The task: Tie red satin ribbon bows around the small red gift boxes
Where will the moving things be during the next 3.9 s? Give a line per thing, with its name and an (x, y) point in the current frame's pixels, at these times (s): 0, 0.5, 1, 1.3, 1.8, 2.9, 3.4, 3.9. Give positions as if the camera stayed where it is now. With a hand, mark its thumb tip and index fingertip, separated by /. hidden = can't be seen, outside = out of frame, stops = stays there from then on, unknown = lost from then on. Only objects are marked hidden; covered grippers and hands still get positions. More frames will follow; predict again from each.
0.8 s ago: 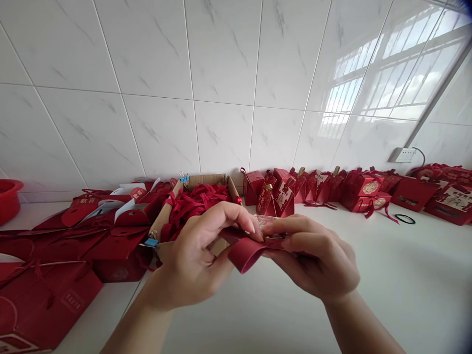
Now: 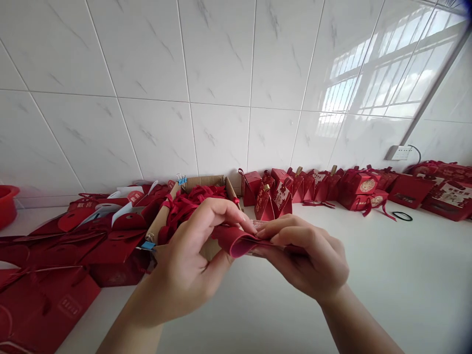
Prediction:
red gift box with traditional wedding couple print: (260, 239) (261, 249) (253, 256) (248, 272) (246, 287) (316, 213) (302, 220) (301, 214)
left hand: (241, 241)/(247, 227) (247, 229)/(245, 216) (243, 220)/(238, 210) (241, 212)/(238, 204) (246, 218)/(245, 213) (182, 198)/(179, 196) (227, 221)/(225, 223) (215, 251)/(215, 239)
right hand: (259, 246)/(271, 250) (258, 237)/(273, 235) (251, 224)/(265, 223) (250, 221)/(257, 221) (238, 244)/(252, 229) (321, 189)/(323, 188) (307, 209)/(309, 205) (303, 202)/(304, 202)

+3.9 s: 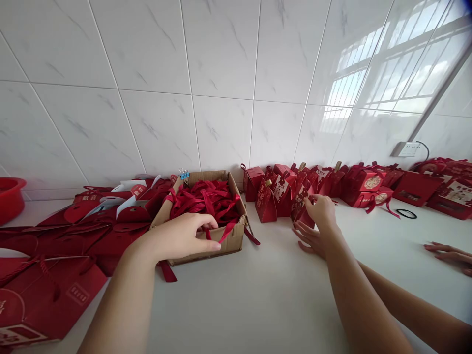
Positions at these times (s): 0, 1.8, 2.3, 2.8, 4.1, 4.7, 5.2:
red gift box with cartoon bride and groom: hidden outside outside outside (204, 313) (300, 211) (346, 196)
long red satin ribbon: (225, 232) hidden hidden (315, 283) stops

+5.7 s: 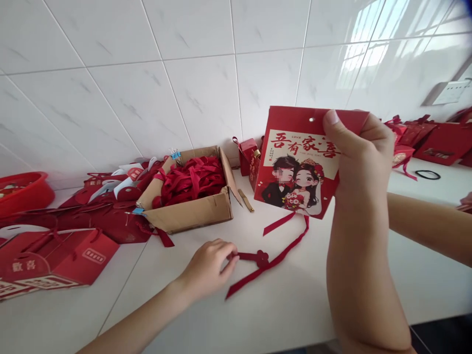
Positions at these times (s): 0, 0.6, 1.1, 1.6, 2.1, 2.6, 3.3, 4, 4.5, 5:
red gift box with cartoon bride and groom: (299, 163) (281, 171) (256, 203) (230, 225) (194, 231) (194, 231) (194, 231) (194, 231) (222, 227) (225, 229)
short dark red strap with brass stud: (253, 258) (259, 263) (233, 239) (183, 193) (207, 180) (204, 181) (210, 194) (184, 250) (247, 217) (241, 217)
left hand: (236, 258)/(239, 259) (265, 269)/(266, 264) (260, 266)/(260, 275) (173, 172)/(181, 174) (196, 188)/(201, 192) (195, 191)/(196, 201) (200, 203)/(185, 224) (189, 210)/(191, 235) (218, 213)/(220, 202) (216, 211)/(227, 205)
right hand: (329, 114)/(331, 127) (297, 127)/(300, 145) (247, 174)/(252, 181) (232, 199)/(235, 200) (196, 199)/(212, 212) (207, 196)/(220, 216) (217, 209)/(226, 221) (194, 232)/(198, 215) (244, 216)/(246, 215) (238, 216)/(238, 215)

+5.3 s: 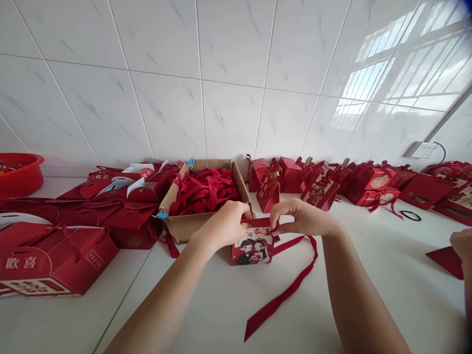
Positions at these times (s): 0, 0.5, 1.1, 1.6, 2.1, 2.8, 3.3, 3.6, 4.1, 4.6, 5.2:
red gift box with cartoon bride and groom: (252, 243) (254, 240) (256, 242) (263, 241) (260, 236) (255, 259) (240, 246) (248, 235) (248, 241) (250, 238) (252, 232)
short dark red strap with brass stud: (274, 235) (280, 234) (276, 234) (278, 243) (285, 240) (237, 214) (249, 237) (250, 233) (256, 241) (262, 243) (259, 253)
left hand: (245, 223)/(250, 228) (256, 203)/(256, 209) (258, 204)/(262, 209) (266, 213)/(255, 184) (247, 208)/(236, 203) (232, 200)/(216, 186) (242, 218)/(262, 218) (257, 224)/(272, 221) (256, 236)/(279, 231) (259, 246)/(269, 233) (252, 232)/(273, 244)
right hand: (273, 235)/(272, 233) (268, 218)/(269, 216) (268, 209)/(270, 200) (264, 201)/(268, 199) (267, 202)/(271, 200) (269, 240)/(267, 241) (279, 241)/(263, 256) (281, 237)/(266, 249) (285, 237)/(270, 250) (284, 230)/(279, 239) (283, 227)/(273, 232)

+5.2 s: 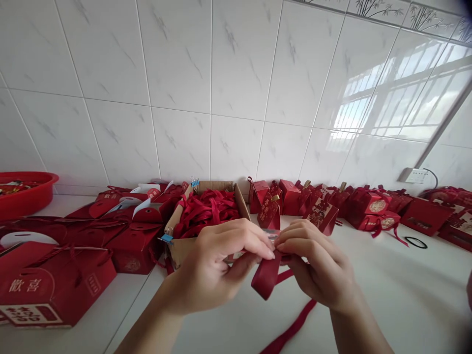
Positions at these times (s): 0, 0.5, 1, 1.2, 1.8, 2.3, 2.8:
red gift box with cartoon bride and groom: (258, 256) (271, 250) (263, 260) (260, 260) (263, 260) (263, 253) (263, 274)
short dark red strap with brass stud: (265, 276) (274, 283) (270, 250) (267, 239) (266, 223) (252, 204) (244, 218)
left hand: (259, 256)/(278, 268) (260, 258)/(288, 267) (257, 256)/(271, 215) (248, 248)/(261, 212) (256, 236)/(257, 218) (255, 215)/(242, 200) (251, 213)/(245, 215)
right hand: (286, 252)/(277, 256) (294, 251)/(284, 257) (290, 252)/(282, 254) (272, 251)/(267, 238) (272, 239)/(276, 241) (265, 220)/(269, 208) (253, 244)/(254, 236)

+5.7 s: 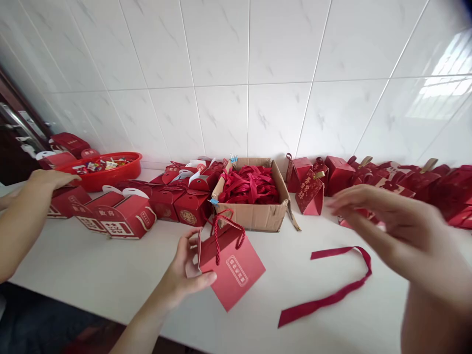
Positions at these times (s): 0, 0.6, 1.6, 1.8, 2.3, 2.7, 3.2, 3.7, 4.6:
long red satin ribbon: (354, 286) (354, 286) (324, 282) (327, 267) (327, 268) (318, 262) (302, 248) (301, 226) (286, 251)
red gift box with rope handles: (230, 264) (237, 247) (240, 249) (257, 251) (270, 252) (268, 253) (270, 244) (269, 250) (264, 247)
left hand: (213, 269)/(202, 230) (239, 266)/(216, 228) (228, 261)/(222, 221) (245, 266)/(241, 221) (266, 226)/(267, 229) (276, 231)/(270, 240) (267, 202)/(265, 214) (260, 242)/(241, 238) (249, 233)/(242, 250)

